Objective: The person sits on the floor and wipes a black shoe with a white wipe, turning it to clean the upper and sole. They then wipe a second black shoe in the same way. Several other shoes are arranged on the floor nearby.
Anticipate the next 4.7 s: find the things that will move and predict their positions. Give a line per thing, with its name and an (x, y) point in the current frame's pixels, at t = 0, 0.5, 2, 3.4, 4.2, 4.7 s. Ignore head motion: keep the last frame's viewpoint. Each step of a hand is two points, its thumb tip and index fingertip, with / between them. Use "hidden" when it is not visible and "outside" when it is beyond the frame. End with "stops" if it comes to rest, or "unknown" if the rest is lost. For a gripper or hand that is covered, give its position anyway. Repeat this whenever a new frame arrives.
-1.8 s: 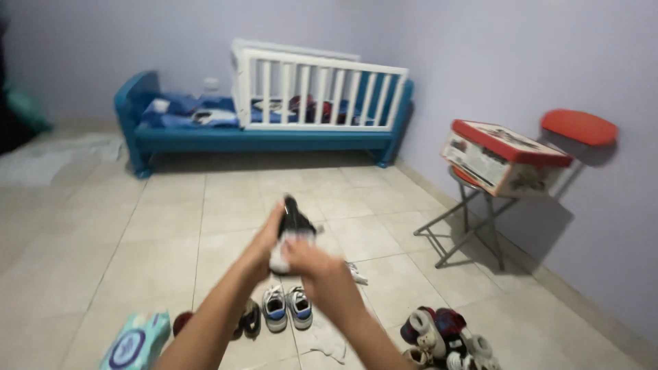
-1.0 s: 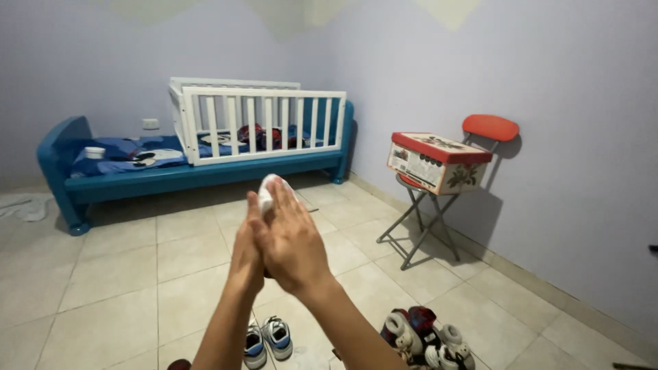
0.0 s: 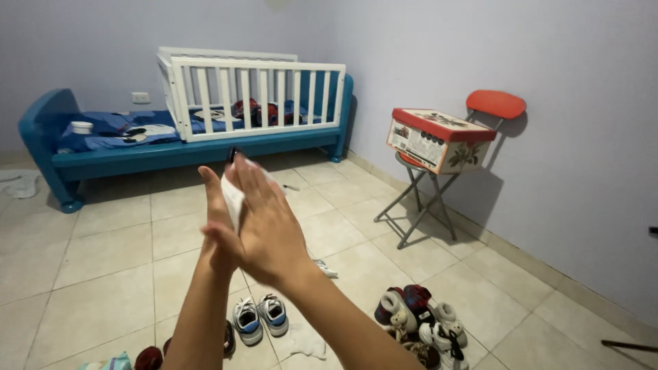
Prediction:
glossy black shoe: (234, 158) (243, 169) (264, 208) (245, 178) (248, 194) (248, 187)
white wet wipe: (233, 200) (245, 203) (311, 152) (262, 158) (267, 134) (260, 181)
left hand: (200, 177)/(251, 166) (215, 176)/(264, 193) (228, 177)/(283, 177) (237, 171)/(243, 141) (238, 180)/(248, 150) (238, 184)/(247, 161)
right hand: (210, 229)/(238, 170) (234, 226)/(256, 178) (317, 140)/(302, 157) (252, 177)/(260, 134) (247, 153)/(262, 120) (249, 193)/(255, 164)

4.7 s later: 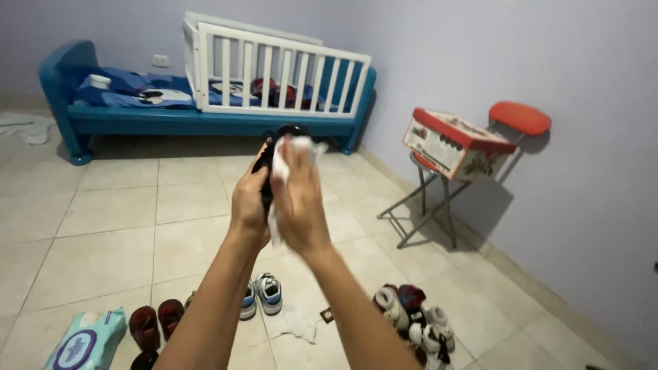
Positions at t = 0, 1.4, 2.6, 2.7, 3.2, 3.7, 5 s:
glossy black shoe: (271, 170) (266, 188) (265, 205) (256, 195) (255, 198) (250, 199) (247, 201)
white wet wipe: (288, 164) (294, 172) (283, 211) (258, 245) (258, 249) (269, 199) (262, 195)
left hand: (262, 165)/(272, 143) (261, 175)/(273, 148) (258, 195)/(267, 177) (241, 195)/(252, 174) (239, 199)/(251, 180) (242, 192)/(252, 170) (238, 196)/(249, 165)
right hand: (277, 175)/(283, 146) (284, 185)/(287, 157) (289, 203)/(297, 173) (265, 248)/(270, 209) (276, 241)/(271, 208) (272, 189)/(275, 161) (268, 187)/(273, 151)

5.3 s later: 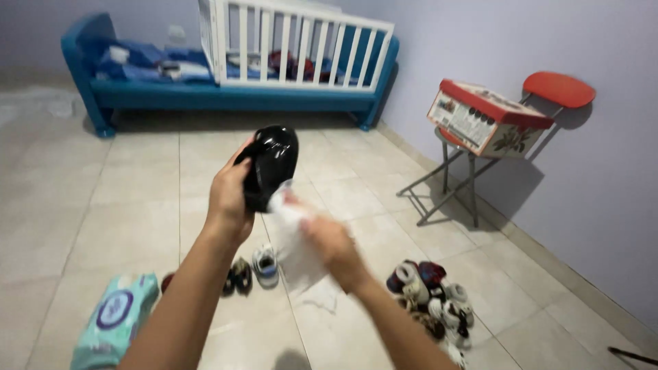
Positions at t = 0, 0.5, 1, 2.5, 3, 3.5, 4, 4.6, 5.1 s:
glossy black shoe: (269, 168) (262, 244) (253, 295) (247, 283) stops
white wet wipe: (292, 231) (298, 249) (297, 291) (276, 296) (275, 296) (280, 311) (274, 307) (274, 309) (275, 303)
left hand: (246, 161)/(257, 135) (245, 234)/(246, 224) (244, 306)/(240, 299) (256, 301)/(254, 297) (258, 306)/(256, 293) (251, 297)/(262, 302) (265, 310)/(251, 289) (256, 312)/(242, 292) (251, 313)/(246, 277)
right hand: (305, 222)/(292, 212) (302, 232)/(302, 238) (303, 287)/(295, 268) (308, 292)/(305, 289) (299, 299)/(298, 287) (301, 286)/(300, 286) (292, 307)/(289, 295) (301, 297)/(301, 287) (304, 294)/(302, 276)

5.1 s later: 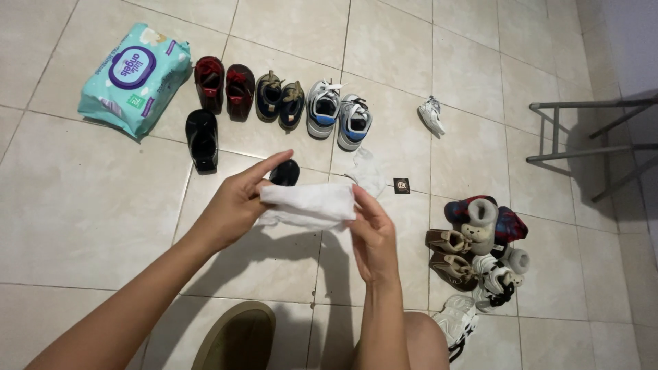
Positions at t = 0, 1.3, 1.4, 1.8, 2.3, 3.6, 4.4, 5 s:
left hand: (273, 205)/(287, 152) (284, 213)/(265, 161) (281, 211)/(259, 160) (284, 209)/(272, 168) (299, 216)/(284, 178) (294, 215)/(278, 158) (296, 191)/(305, 194) (291, 205)/(287, 210)
right hand: (349, 215)/(355, 187) (346, 202)/(337, 195) (349, 203)/(340, 197) (346, 203)/(340, 200) (343, 198)/(349, 180) (323, 217)/(342, 175) (337, 202)/(334, 213) (329, 206)/(323, 209)

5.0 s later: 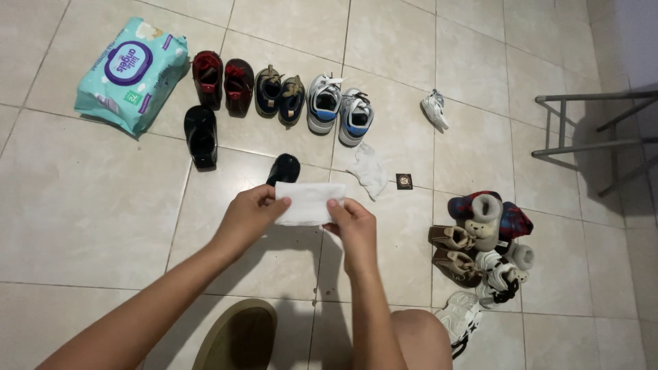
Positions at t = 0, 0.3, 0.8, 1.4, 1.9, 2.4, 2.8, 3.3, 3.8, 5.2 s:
glossy black shoe: (284, 171) (284, 171) (284, 171) (281, 164) (280, 178) (325, 174) (308, 167) (281, 171) (283, 246) (266, 276)
white wet wipe: (308, 203) (302, 197) (326, 203) (335, 210) (331, 216) (333, 143) (317, 191) (309, 225) (368, 141) (372, 217)
left hand: (290, 202)/(286, 207) (300, 206)/(287, 190) (316, 247)/(320, 213) (291, 198)/(267, 188) (278, 173)/(261, 169) (296, 160)/(309, 122) (247, 150)/(282, 105) (183, 146)/(260, 98) (232, 200)/(294, 125) (338, 236)/(330, 153)
right hand: (329, 202)/(323, 205) (314, 207)/(322, 194) (328, 211)/(325, 198) (341, 208)/(338, 204) (335, 215)/(330, 209) (360, 162)/(347, 122) (328, 217)/(322, 178) (312, 227)/(341, 189) (363, 154)/(388, 106) (375, 250)/(372, 228)

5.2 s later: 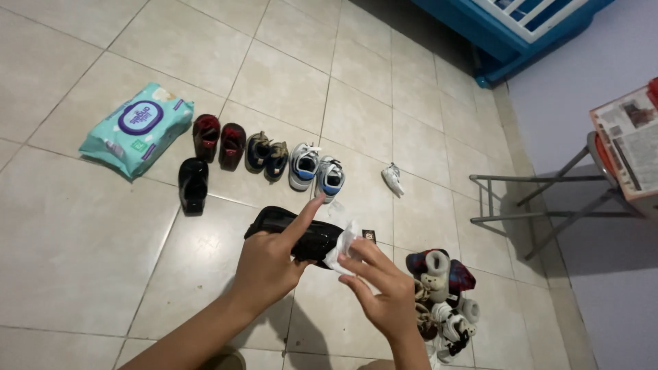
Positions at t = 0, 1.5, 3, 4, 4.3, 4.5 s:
glossy black shoe: (303, 236) (329, 269) (310, 257) (316, 272) (312, 255) (316, 251)
white wet wipe: (344, 248) (315, 234) (346, 268) (326, 249) (343, 249) (343, 241)
left hand: (318, 260)/(320, 194) (315, 283)/(369, 254) (293, 279)/(343, 231) (306, 284)/(328, 214) (304, 262)/(306, 190) (303, 254)/(300, 192)
right hand: (346, 275)/(344, 255) (320, 233)/(311, 226) (352, 269)/(341, 264) (333, 252)/(322, 247) (349, 257)/(341, 243) (334, 258)/(334, 240)

